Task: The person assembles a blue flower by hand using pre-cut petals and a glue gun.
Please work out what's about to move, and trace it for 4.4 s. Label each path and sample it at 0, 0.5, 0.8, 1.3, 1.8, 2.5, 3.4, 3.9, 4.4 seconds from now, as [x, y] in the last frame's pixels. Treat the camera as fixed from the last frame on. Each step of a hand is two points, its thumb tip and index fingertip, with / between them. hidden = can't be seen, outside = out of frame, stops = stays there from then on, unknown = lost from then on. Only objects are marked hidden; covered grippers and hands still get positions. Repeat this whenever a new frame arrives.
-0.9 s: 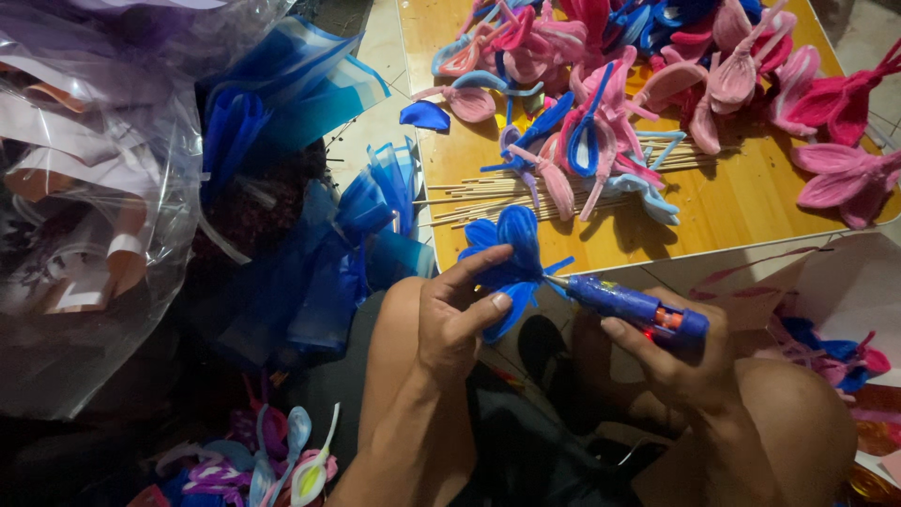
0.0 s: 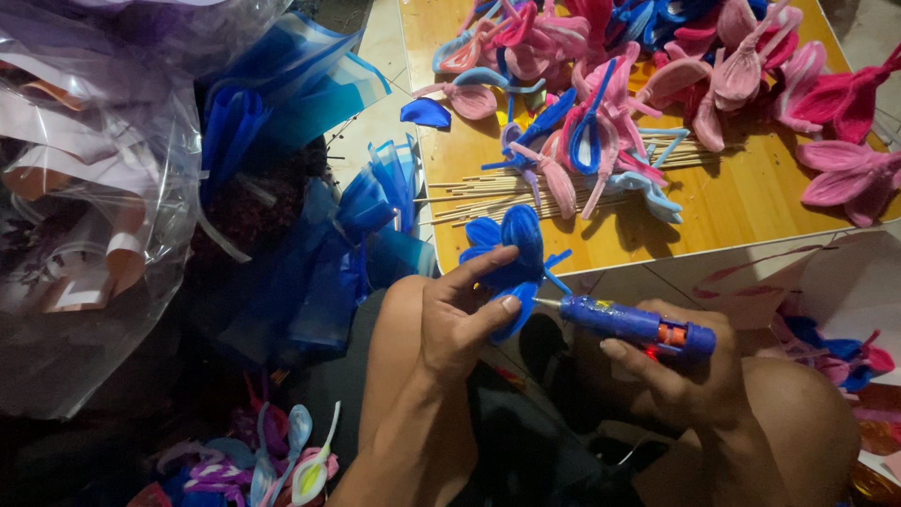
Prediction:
blue hot glue gun: [641, 327] [648, 316] [642, 308] [720, 276] [799, 197] [764, 190] stops
blue pipe-cleaner flower: [512, 268] [516, 268] [517, 268] [509, 267] [507, 263] [483, 257] [476, 254] [515, 268] [501, 269]
blue two-petal piece: hidden hidden hidden hidden hidden [523, 237] [616, 215] [574, 245] [577, 242]
left hand: [513, 303]/[510, 254] [515, 305]/[512, 257] [516, 308]/[515, 260] [496, 298]/[496, 249] [498, 293]/[502, 250] [469, 284]/[471, 239] [468, 280]/[468, 236] [523, 298]/[512, 246] [517, 298]/[504, 240]
right hand: [607, 343]/[629, 347] [616, 335]/[640, 332] [612, 324]/[638, 335] [690, 279]/[708, 282] [763, 201]/[762, 200] [779, 214]/[810, 217] [631, 231]/[636, 230] [560, 275]/[575, 273] [572, 277]/[585, 287]

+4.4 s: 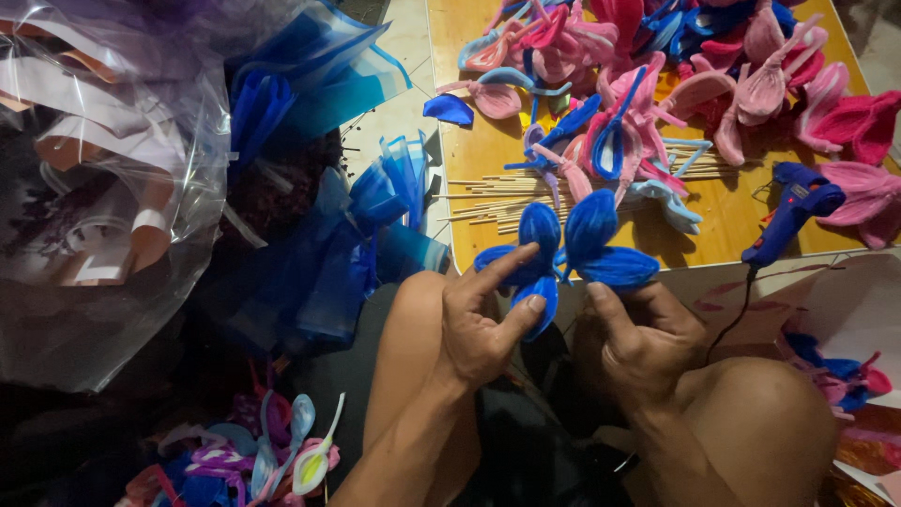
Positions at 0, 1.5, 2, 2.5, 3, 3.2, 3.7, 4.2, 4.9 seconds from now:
blue pipe-cleaner flower: [529, 270] [564, 299] [572, 300] [570, 304] [568, 300] [570, 296] [575, 299] [577, 313] [566, 269]
left hand: [544, 301]/[533, 242] [552, 309]/[536, 248] [557, 316]/[522, 249] [554, 308]/[533, 266] [552, 308]/[534, 262] [550, 304]/[528, 249] [559, 304]/[554, 288] [559, 316]/[553, 305] [545, 300]/[540, 298]
right hand: [594, 282]/[607, 294] [592, 310]/[600, 301] [597, 313]/[607, 296] [594, 305]/[599, 291] [585, 310]/[585, 299] [588, 325]/[591, 309] [597, 320]/[598, 298] [620, 336]/[611, 329] [610, 291]/[607, 296]

